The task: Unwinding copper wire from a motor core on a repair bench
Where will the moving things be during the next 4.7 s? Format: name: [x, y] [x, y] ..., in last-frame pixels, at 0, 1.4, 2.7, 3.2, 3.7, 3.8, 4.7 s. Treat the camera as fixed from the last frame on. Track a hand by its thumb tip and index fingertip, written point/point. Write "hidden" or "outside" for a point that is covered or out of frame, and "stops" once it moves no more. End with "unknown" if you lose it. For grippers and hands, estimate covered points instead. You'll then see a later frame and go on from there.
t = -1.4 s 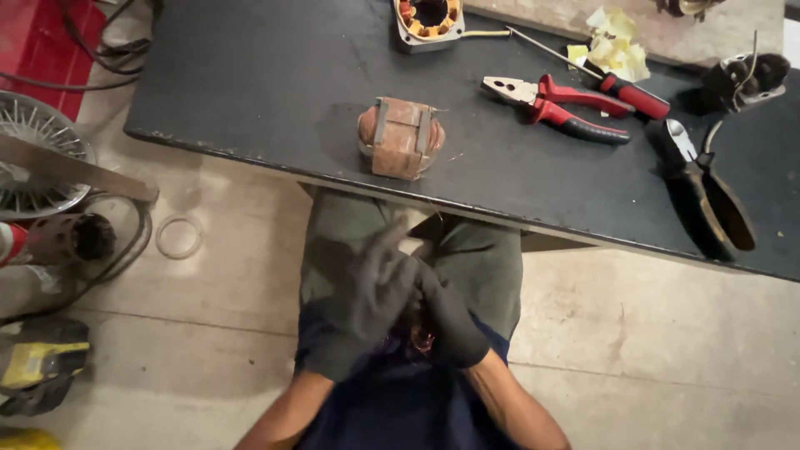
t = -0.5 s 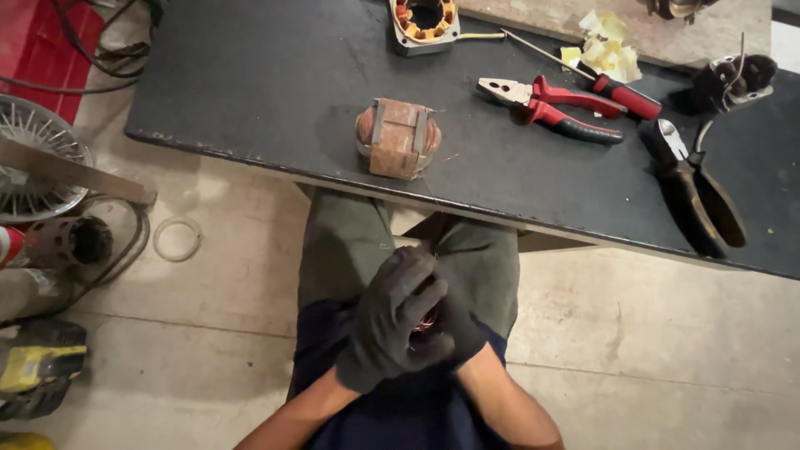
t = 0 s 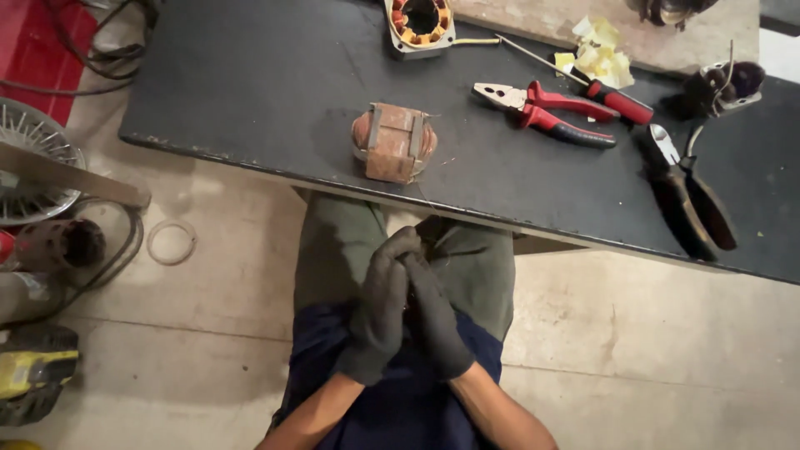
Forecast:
copper wire bundle: hidden [348, 257] [376, 302] [390, 301] [404, 300] [407, 299] [423, 280]
left hand: [419, 270]/[407, 229] [347, 215]/[353, 202] [381, 270]/[381, 267] [392, 247]/[395, 255] [426, 285]/[390, 223] [420, 311]/[378, 241] [452, 294]/[405, 240]
right hand: [408, 276]/[394, 269] [333, 348]/[349, 273] [382, 292]/[394, 256] [413, 263]/[402, 236] [407, 282]/[395, 257] [412, 281]/[405, 292] [464, 273]/[411, 260]

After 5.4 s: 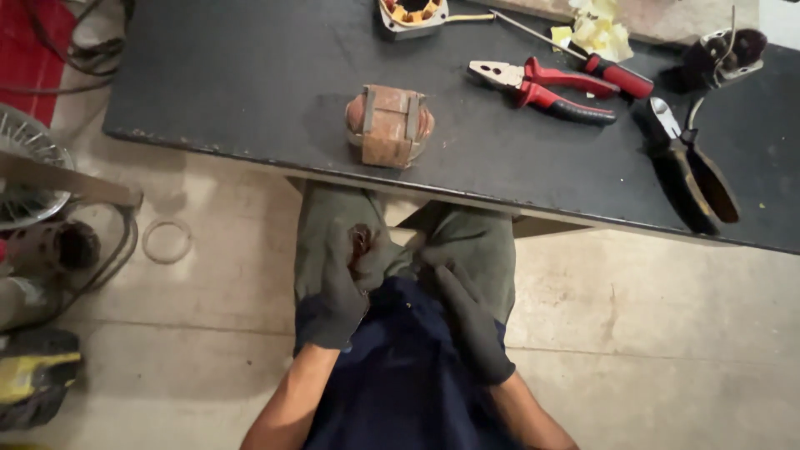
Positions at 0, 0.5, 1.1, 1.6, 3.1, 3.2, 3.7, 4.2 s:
copper wire bundle: [360, 240] [400, 259] [404, 260] [426, 270] [444, 241] [454, 243] [419, 270] [420, 261]
left hand: [335, 227]/[375, 243] [384, 237]/[402, 237] [416, 229]/[425, 247] [426, 247]/[443, 238] [431, 257]/[404, 221] [433, 263]/[407, 227] [458, 277]/[452, 237] [440, 246]/[447, 245]
right hand: [427, 258]/[445, 253] [388, 280]/[400, 265] [400, 274]/[404, 269] [428, 293]/[428, 295] [463, 268]/[453, 277] [465, 267]/[453, 275] [444, 310]/[443, 290] [430, 300]/[440, 255]

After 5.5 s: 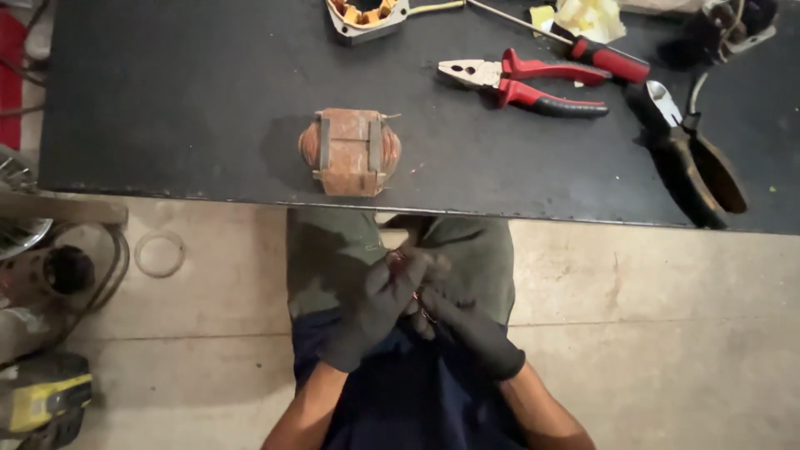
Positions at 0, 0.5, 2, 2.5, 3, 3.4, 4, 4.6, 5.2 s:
copper wire bundle: [405, 278] [414, 280] [410, 283] [410, 247] [435, 274] [415, 280] [411, 294] [402, 283] [411, 298]
left hand: [421, 265]/[430, 267] [425, 334]/[433, 295] [435, 319]/[445, 292] [396, 263]/[405, 269] [428, 339]/[405, 270] [419, 323]/[422, 312] [402, 315]/[395, 296] [412, 321]/[395, 279] [386, 316]/[402, 340]
right hand: [418, 294]/[416, 306] [418, 305]/[427, 330] [432, 316]/[430, 320] [453, 286]/[440, 290] [438, 262]/[432, 269] [409, 283]/[419, 304] [415, 268]/[407, 279] [421, 275]/[417, 272] [418, 286]/[405, 290]

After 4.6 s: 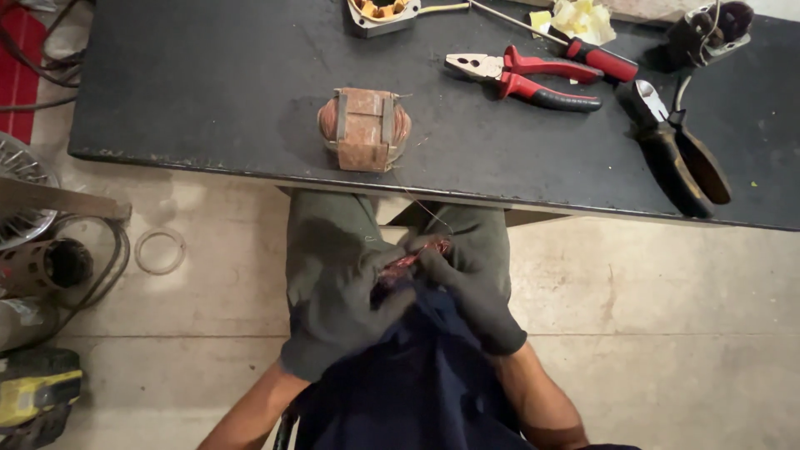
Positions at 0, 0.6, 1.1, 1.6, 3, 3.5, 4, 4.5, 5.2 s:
copper wire bundle: [410, 261] [418, 275] [419, 250] [407, 283] [406, 257] [418, 256] [422, 263] [431, 265] [471, 261]
left hand: [419, 295]/[404, 254] [394, 292]/[409, 313] [404, 281]/[388, 274] [377, 268]/[418, 288] [393, 273]/[383, 273] [384, 297]/[387, 292] [426, 268]/[433, 254] [426, 253]/[425, 242] [470, 251]/[475, 240]
right hand: [428, 256]/[424, 255] [426, 262]/[413, 268] [405, 233]/[417, 256] [426, 261]/[424, 267] [412, 236]/[422, 259] [424, 275]/[412, 283] [428, 288]/[436, 279] [441, 290]/[436, 278] [484, 280]/[476, 280]

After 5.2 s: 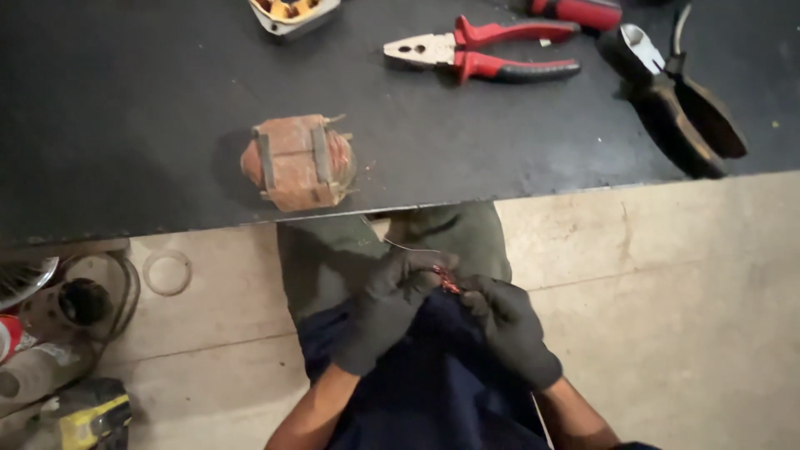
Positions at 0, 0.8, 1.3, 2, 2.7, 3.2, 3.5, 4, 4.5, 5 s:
copper wire bundle: [446, 281] [427, 303] [420, 281] [406, 275] [398, 288] [395, 293] [400, 286] [428, 310] [444, 286] [487, 280]
left hand: [441, 276]/[445, 262] [429, 290]/[431, 285] [415, 282]/[417, 288] [437, 296]/[418, 287] [417, 312]/[415, 310] [410, 296]/[419, 288] [411, 303]/[403, 274] [439, 347]/[449, 308] [437, 312]/[452, 299] [428, 321]/[417, 304]
right hand: [464, 298]/[458, 296] [438, 308]/[442, 330] [420, 309]/[421, 285] [410, 306]/[423, 291] [431, 326]/[408, 283] [400, 322]/[394, 308] [416, 323]/[419, 306] [436, 315]/[429, 307] [443, 308]/[444, 284] [483, 301]/[471, 266]

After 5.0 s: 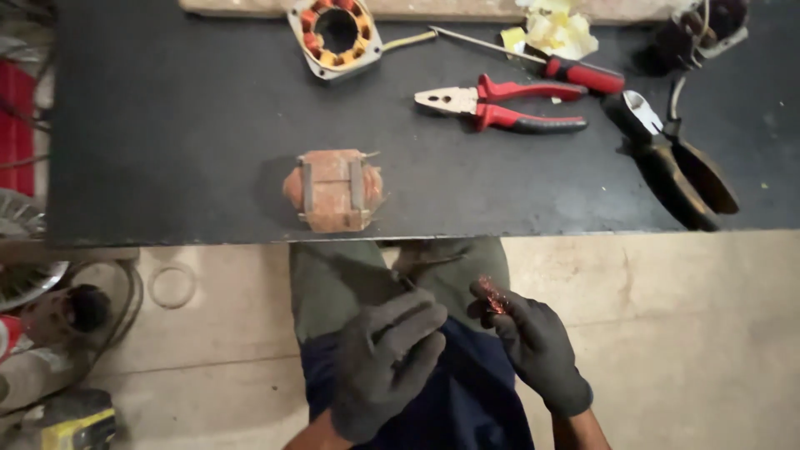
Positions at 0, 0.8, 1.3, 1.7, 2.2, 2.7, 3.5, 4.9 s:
copper wire bundle: [494, 297] [503, 441] [483, 298] [472, 300] [482, 284] [464, 349] [516, 259] [486, 311]
left hand: [442, 327]/[436, 309] [456, 349]/[478, 326] [459, 404]/[471, 380] [449, 434]/[465, 423] [439, 449]/[454, 447] [438, 342]/[411, 374] [449, 418]/[455, 414] [455, 420]/[456, 418]
right hand: [490, 317]/[479, 284] [535, 418]/[513, 408] [507, 313]/[507, 304] [498, 312]/[495, 300] [501, 314]/[496, 312] [485, 362]/[502, 358] [536, 298]/[516, 307] [515, 358]/[520, 356]

